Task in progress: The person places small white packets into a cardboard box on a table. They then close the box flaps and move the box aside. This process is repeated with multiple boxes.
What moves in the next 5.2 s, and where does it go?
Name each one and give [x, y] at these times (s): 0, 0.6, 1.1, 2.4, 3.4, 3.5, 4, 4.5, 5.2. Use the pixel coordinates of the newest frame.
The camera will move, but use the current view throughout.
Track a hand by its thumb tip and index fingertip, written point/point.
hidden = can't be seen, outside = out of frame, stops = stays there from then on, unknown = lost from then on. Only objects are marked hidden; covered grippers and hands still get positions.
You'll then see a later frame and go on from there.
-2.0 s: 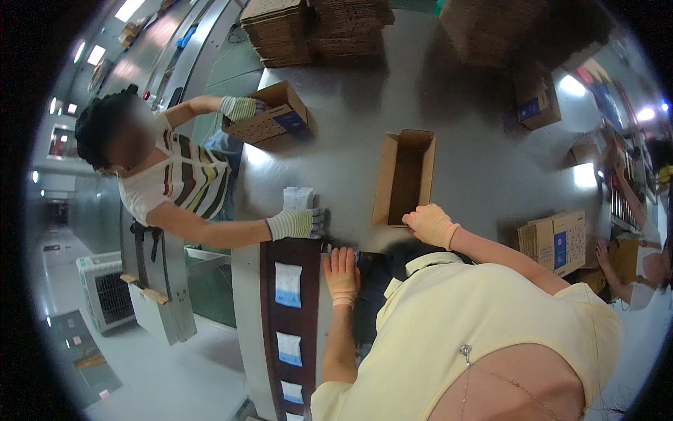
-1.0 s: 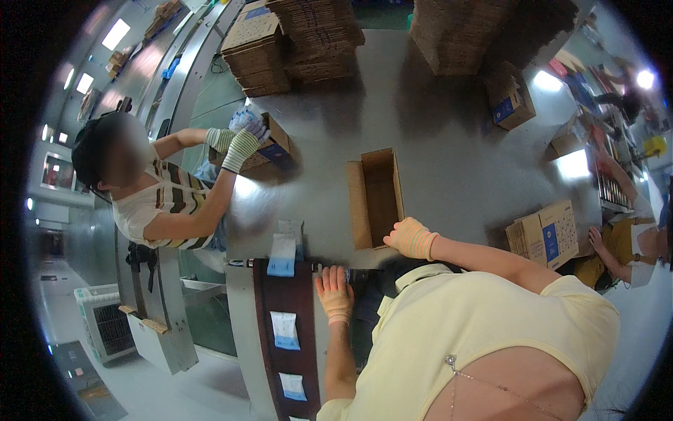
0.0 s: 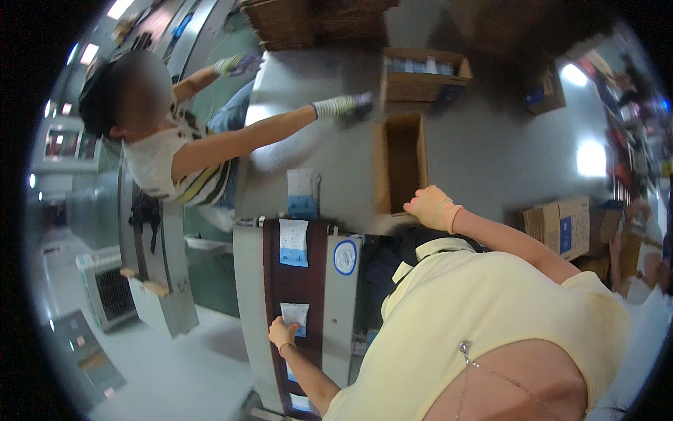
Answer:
brown cardboard box with blue label: [402, 165] [396, 160] [408, 150] [422, 147] [405, 157] [405, 157] [401, 156] [428, 157] [412, 146]
bunch of white and blue packets: [294, 319] [309, 189] [361, 160] [423, 185] [407, 188] [408, 189] [407, 189] [426, 189] [408, 194]
bunch of white and blue packets: hidden hidden hidden hidden [285, 246] [290, 209] [352, 174] [396, 143] [389, 173]
left hand: [295, 326]/[283, 324] [311, 201]/[307, 197] [347, 181]/[334, 163] [416, 172]/[410, 178] [281, 244]/[280, 245] [285, 209]/[283, 209] [350, 178]/[351, 164] [400, 161]/[398, 141] [406, 147]/[400, 150]
right hand: [420, 215]/[417, 211] [414, 218]/[409, 214] [412, 209]/[405, 204] [404, 208]/[401, 206] [417, 209]/[413, 205] [417, 209]/[413, 205] [404, 213]/[402, 210] [405, 209]/[402, 205] [397, 211]/[394, 207]

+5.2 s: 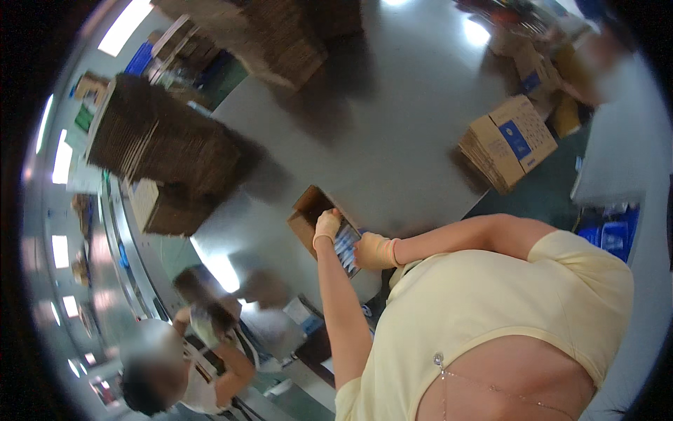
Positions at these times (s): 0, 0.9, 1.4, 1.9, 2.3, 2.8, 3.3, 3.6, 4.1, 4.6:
brown cardboard box with blue label: [322, 227] [338, 227] [334, 229] [333, 224] [338, 223] [336, 220] [447, 65] [493, 32] stops
brown cardboard box with blue label: [512, 140] [512, 140] [512, 140] [512, 140] [512, 140] [512, 140] [512, 140] [512, 140] [514, 150] [491, 148]
bunch of white and blue packets: [350, 261] [363, 247] [360, 248] [358, 249] [355, 249] hidden hidden hidden hidden hidden
bunch of white and blue packets: hidden [375, 384] [306, 304] [322, 250] [299, 218] [325, 208] hidden hidden hidden hidden
left hand: [337, 209]/[337, 213] [376, 387]/[365, 391] [309, 307]/[303, 308] [334, 253]/[323, 246] [305, 233]/[291, 218] [333, 223]/[326, 215] [355, 232]/[352, 224] [378, 212]/[377, 204] [394, 220]/[394, 212] [463, 167]/[450, 149]
right hand: [369, 263]/[366, 261] [380, 249]/[376, 249] [380, 251]/[376, 251] [377, 254]/[375, 252] [373, 258]/[369, 257] [371, 260]/[368, 258] [455, 100]/[460, 88] [484, 142]/[488, 130] [529, 161]/[529, 161] [510, 174]/[517, 183]

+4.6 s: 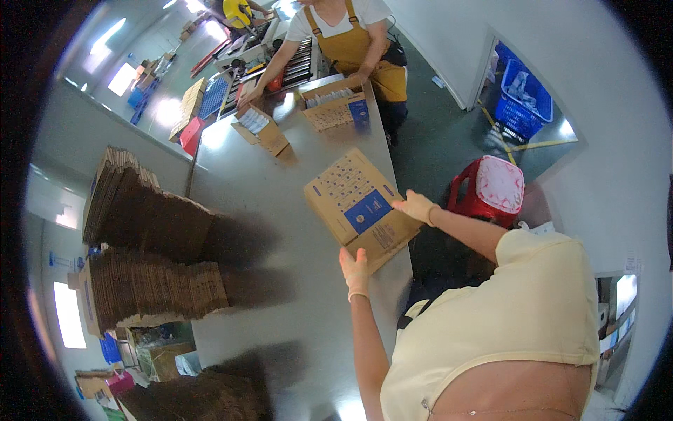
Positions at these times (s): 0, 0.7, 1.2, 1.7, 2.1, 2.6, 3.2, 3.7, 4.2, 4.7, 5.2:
brown cardboard box with blue label: [362, 208] [295, 278] [346, 328] [361, 350] [335, 355] [353, 335] [356, 352] [353, 346] [350, 340] stops
left hand: [363, 249]/[342, 245] [326, 319]/[319, 317] [374, 353]/[374, 347] [361, 368]/[365, 372] [358, 357]/[350, 366] [364, 354]/[365, 343] [361, 364]/[364, 364] [368, 348]/[347, 355] [415, 365]/[406, 371] [437, 362]/[425, 370] [437, 360]/[425, 368]
right hand: [393, 205]/[407, 196] [352, 272]/[344, 233] [380, 327]/[361, 324] [378, 327]/[368, 333] [367, 316]/[338, 316] [398, 325]/[394, 324] [399, 333]/[396, 332] [397, 329]/[396, 328] [395, 322]/[392, 321] stops

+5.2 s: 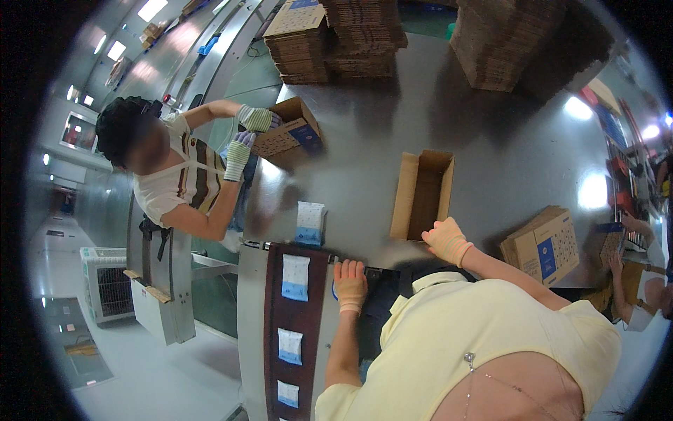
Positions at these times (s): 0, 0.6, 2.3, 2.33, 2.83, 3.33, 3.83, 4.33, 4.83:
brown cardboard box with blue label: [424, 196] [425, 197] [420, 196] [420, 195] [419, 196] [417, 198] [408, 195] [407, 188] [404, 187]
bunch of white and blue packets: hidden hidden [287, 397] [287, 397] [290, 361] [288, 231] [380, 205] [440, 175] [454, 200]
left hand: [362, 276]/[361, 263] [363, 275]/[361, 263] [360, 278]/[353, 264] [352, 282]/[345, 269] [296, 375]/[276, 364] [279, 246]/[276, 245] [357, 217]/[358, 208] [387, 199]/[383, 174] [403, 207]/[407, 177]
right hand: [431, 246]/[433, 241] [432, 247]/[433, 241] [432, 248]/[433, 241] [433, 247]/[433, 240] [431, 248]/[431, 242] [426, 248]/[425, 243] [420, 248]/[417, 245] [415, 243]/[411, 238] [405, 241]/[404, 240]

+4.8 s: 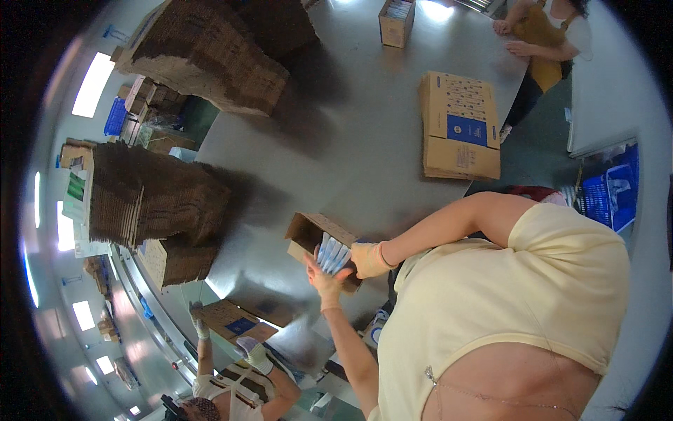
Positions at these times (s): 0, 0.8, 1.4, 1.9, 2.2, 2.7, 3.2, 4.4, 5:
bunch of white and blue packets: [332, 255] [352, 282] [348, 279] [345, 280] [344, 277] [349, 271] [354, 262] [349, 272] [349, 266]
bunch of white and blue packets: hidden hidden [390, 376] [324, 327] [328, 283] [311, 262] [334, 239] [335, 247] [335, 247]
bunch of white and blue packets: hidden hidden hidden hidden hidden hidden hidden [371, 377] [335, 281]
left hand: [339, 260]/[313, 247] [351, 248]/[353, 248] [393, 377]/[383, 383] [330, 324]/[322, 324] [336, 283]/[324, 279] [326, 264]/[307, 253] [320, 222]/[307, 217] [368, 376]/[365, 379] [345, 292]/[325, 292]
right hand: [369, 272]/[369, 270] [377, 269]/[375, 266] [381, 261]/[377, 262] [380, 266]/[377, 265] [377, 270]/[375, 268] [375, 270]/[371, 268] [377, 266]/[371, 267] [381, 255]/[376, 255] [380, 257]/[378, 256]

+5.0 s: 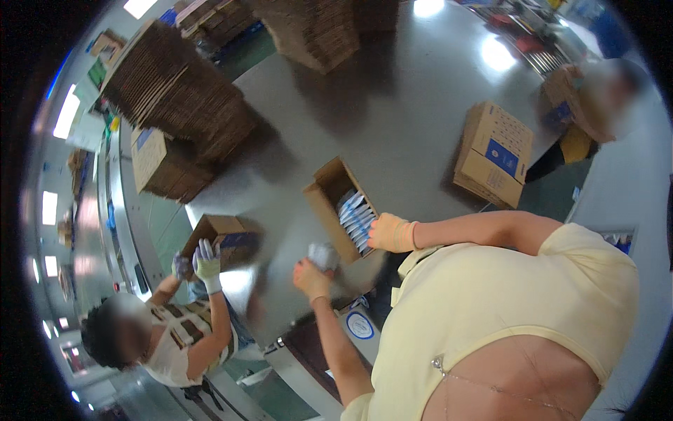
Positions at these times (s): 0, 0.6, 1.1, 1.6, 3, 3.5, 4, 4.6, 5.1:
brown cardboard box with blue label: [342, 209] [351, 208] [356, 181] [501, 17] stops
brown cardboard box with blue label: [496, 155] [496, 155] [496, 155] [496, 155] [352, 221] [353, 219] [360, 220] [342, 224] [344, 224]
bunch of white and blue packets: [364, 234] [350, 242] hidden hidden hidden hidden hidden hidden hidden
bunch of white and blue packets: [321, 258] [300, 209] [328, 176] hidden hidden hidden hidden hidden hidden
left hand: [327, 273]/[306, 265] [321, 212]/[303, 195] [309, 227]/[292, 220] [414, 173]/[408, 157] [306, 253]/[300, 247] [358, 228]/[352, 218] [344, 236]/[350, 233] [331, 244]/[320, 248] [343, 241]/[318, 240]
right hand: [382, 244]/[380, 243] [372, 252]/[369, 250] [367, 232]/[370, 227] [510, 113]/[513, 113] [394, 239]/[377, 233] [386, 215]/[369, 206] [404, 246]/[400, 244] [388, 257]/[388, 255] [391, 249]/[390, 248]

